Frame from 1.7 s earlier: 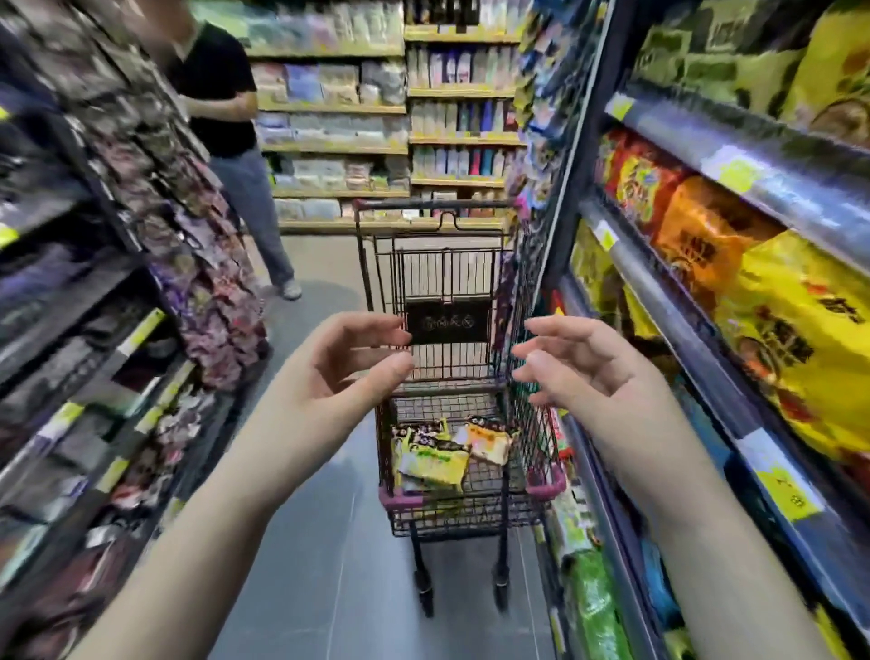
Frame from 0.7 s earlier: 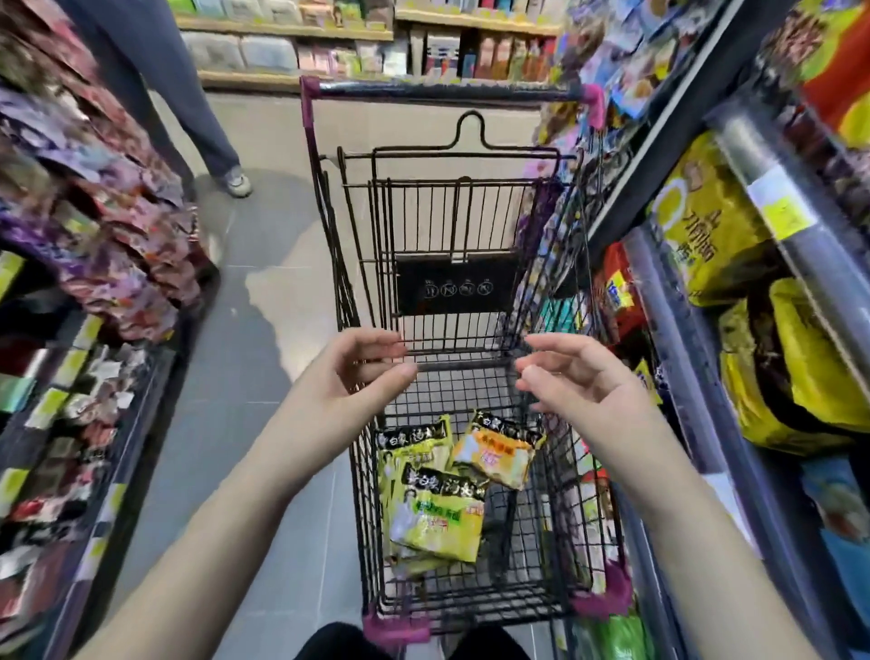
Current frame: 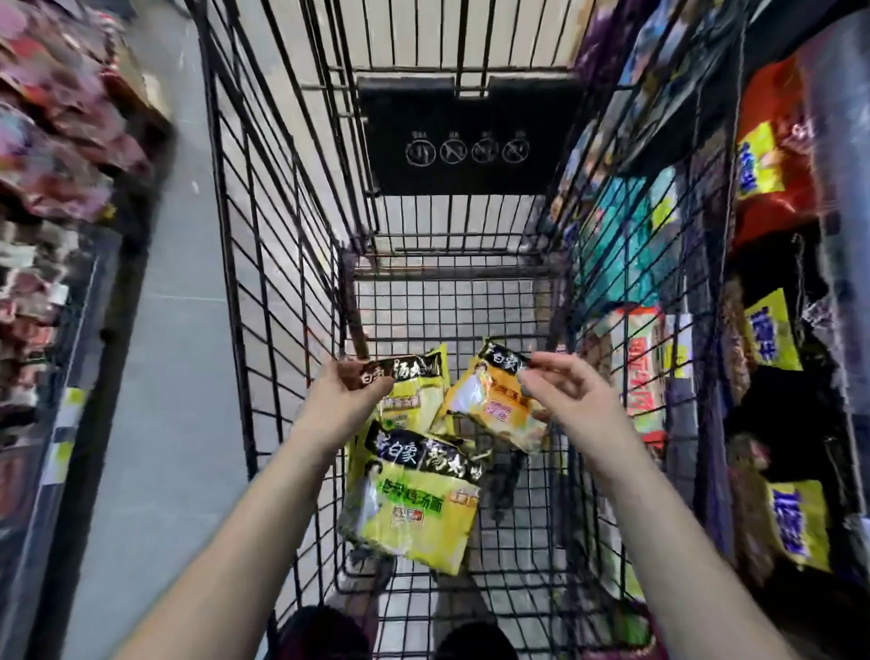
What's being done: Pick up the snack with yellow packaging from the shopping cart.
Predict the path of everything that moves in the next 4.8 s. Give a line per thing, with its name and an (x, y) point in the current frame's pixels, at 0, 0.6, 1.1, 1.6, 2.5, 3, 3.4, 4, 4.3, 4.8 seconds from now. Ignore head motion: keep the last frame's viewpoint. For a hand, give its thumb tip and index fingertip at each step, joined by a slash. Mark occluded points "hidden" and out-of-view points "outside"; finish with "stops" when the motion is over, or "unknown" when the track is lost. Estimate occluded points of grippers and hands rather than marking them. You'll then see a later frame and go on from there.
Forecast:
yellow pork bone noodle packet: (405, 388) (405, 387) (426, 385) (419, 348) (366, 232) hidden hidden hidden hidden hidden
orange lamb noodle packet: (500, 395) (512, 395) (519, 396) (513, 398) (566, 311) hidden hidden hidden hidden hidden
left hand: (394, 378)/(363, 371) (397, 393)/(365, 395) (413, 395)/(379, 375) (414, 357)/(399, 337) (346, 232)/(331, 219) unknown
right hand: (520, 379)/(529, 362) (515, 403)/(552, 408) (514, 407)/(549, 418) (514, 405)/(545, 417) (589, 331)/(589, 311) unknown

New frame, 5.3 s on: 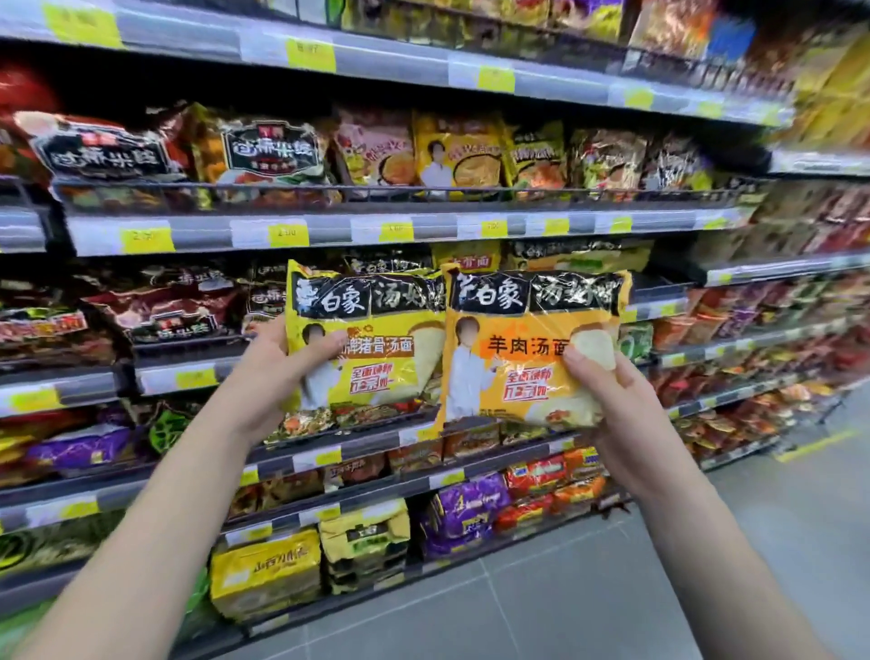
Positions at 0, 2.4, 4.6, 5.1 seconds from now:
yellow pork bone noodle packet: (370, 336) hidden hidden (401, 286)
orange lamb noodle packet: (533, 348) hidden hidden (542, 286)

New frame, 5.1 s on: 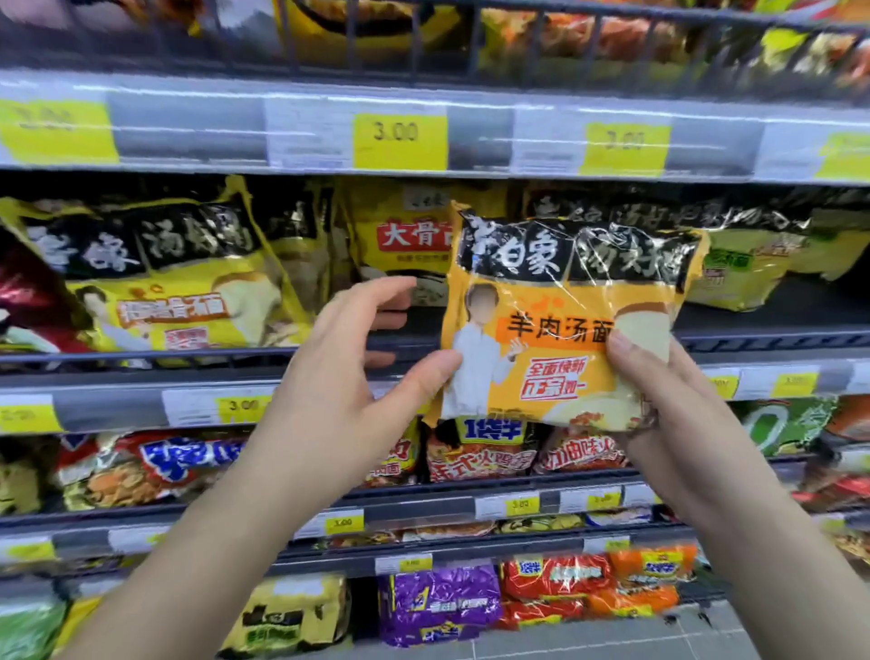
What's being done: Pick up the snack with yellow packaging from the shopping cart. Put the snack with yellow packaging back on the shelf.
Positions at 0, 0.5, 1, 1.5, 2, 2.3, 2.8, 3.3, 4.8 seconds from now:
orange lamb noodle packet: (564, 320) (663, 298) (627, 244) (612, 263) (702, 232) (702, 232) hidden hidden hidden
left hand: (451, 351)/(420, 283) (588, 322)/(551, 281) (572, 256)/(528, 231) (561, 282)/(522, 261) (591, 308)/(547, 271) unknown
right hand: (606, 347)/(581, 324) (704, 305)/(671, 290) (668, 248)/(663, 250) (647, 280)/(668, 268) (655, 301)/(636, 271) unknown

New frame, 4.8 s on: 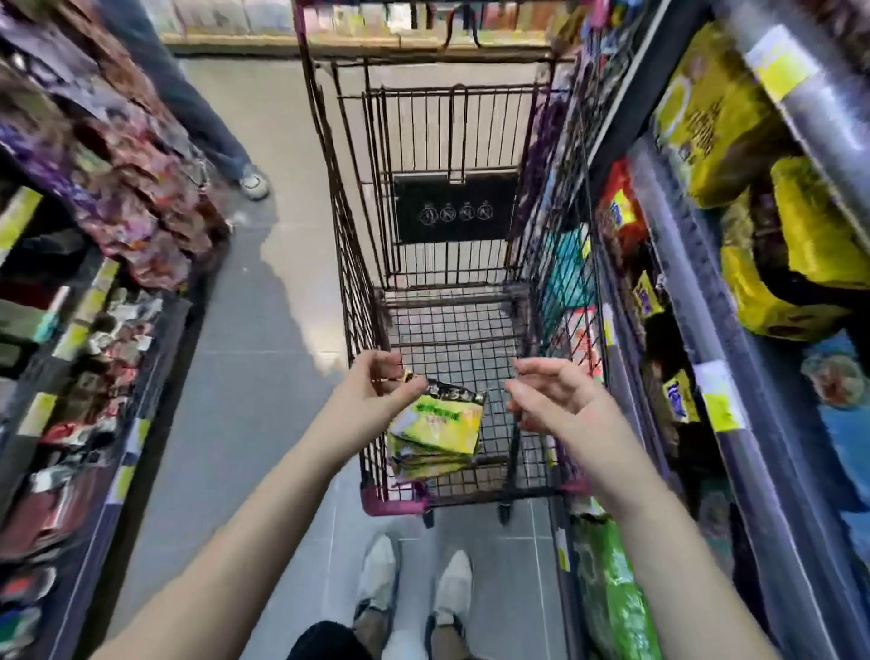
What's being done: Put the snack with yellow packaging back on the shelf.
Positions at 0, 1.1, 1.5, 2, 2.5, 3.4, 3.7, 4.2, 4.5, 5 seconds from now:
yellow chicken noodle packet: (438, 418) (440, 411) (412, 353) (359, 338) (365, 288) outside hidden hidden hidden hidden
yellow chicken noodle packet: hidden (448, 400) (448, 400) (438, 388) (518, 292) hidden hidden hidden hidden hidden
left hand: (421, 384)/(400, 364) (444, 419)/(408, 399) (404, 362)/(389, 345) (347, 345)/(339, 328) (353, 291)/(337, 283) unknown
right hand: (516, 390)/(514, 366) (536, 382)/(535, 370) (472, 407)/(489, 402) (439, 434)/(461, 425) (513, 351)/(543, 341) unknown

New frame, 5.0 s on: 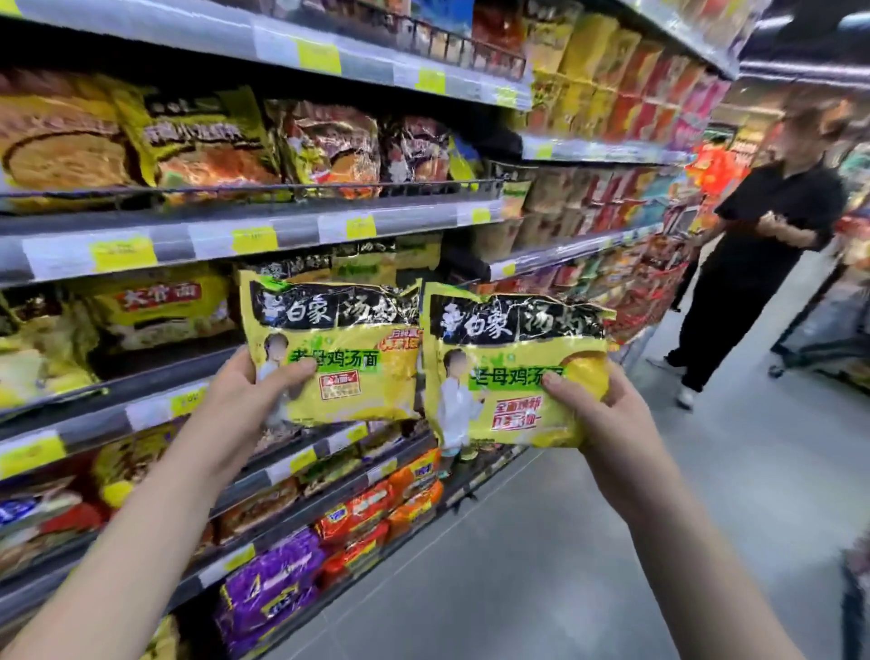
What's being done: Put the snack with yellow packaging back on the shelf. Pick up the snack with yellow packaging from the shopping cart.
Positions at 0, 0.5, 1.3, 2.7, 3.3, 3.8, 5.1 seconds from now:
yellow chicken noodle packet: (333, 351) (391, 290) (376, 266) (365, 251) (365, 251) hidden hidden
yellow chicken noodle packet: (517, 370) (516, 282) (479, 260) (413, 256) (385, 272) (392, 269) hidden
left hand: (315, 364)/(297, 348) (395, 290)/(352, 294) (369, 275)/(362, 278) (386, 269)/(370, 266) (371, 291)/(345, 291) (380, 295)/(352, 278) unknown
right hand: (543, 381)/(550, 357) (529, 289)/(527, 283) (490, 263)/(477, 260) (420, 256)/(413, 247) (396, 280)/(402, 271) (421, 279)/(423, 266) unknown

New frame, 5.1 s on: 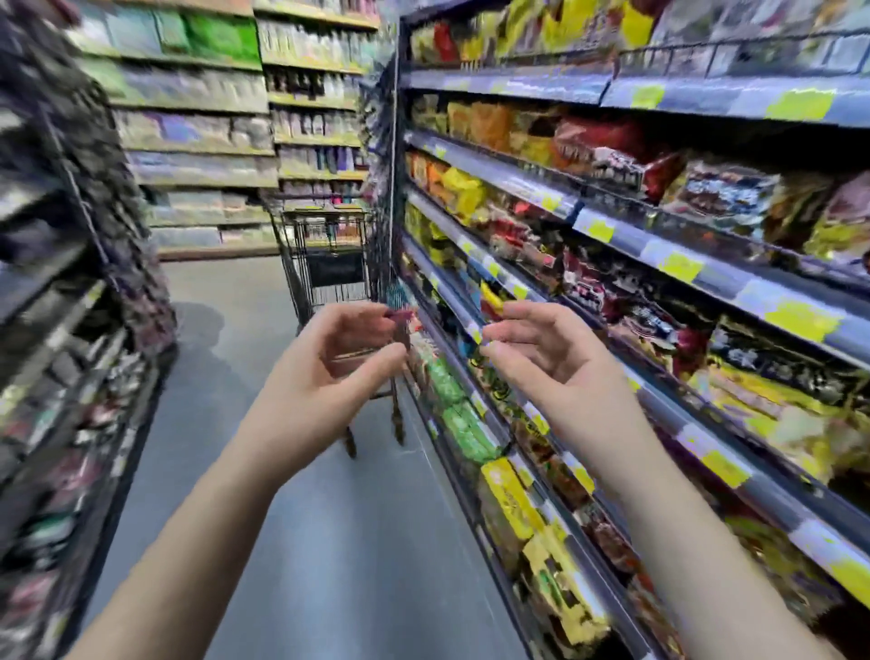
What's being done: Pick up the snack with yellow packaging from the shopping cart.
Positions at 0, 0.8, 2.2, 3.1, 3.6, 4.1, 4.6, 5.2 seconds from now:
yellow chicken noodle packet: hidden (342, 348) (342, 348) (341, 348) (337, 349) (362, 304) (374, 287) (379, 291)
left hand: (399, 351)/(392, 316) (326, 220)/(323, 212) (319, 223)/(317, 225) (323, 278)/(319, 282) (322, 278)/(320, 285) (332, 312)/(327, 314) (343, 348)/(323, 352) (348, 351)/(341, 353)
right hand: (492, 354)/(502, 316) (366, 218)/(373, 210) (344, 224)/(346, 226) (342, 335)/(356, 341) (335, 334)/(348, 343) (362, 299)/(366, 297) (376, 277)/(379, 285) (379, 276)/(391, 293)

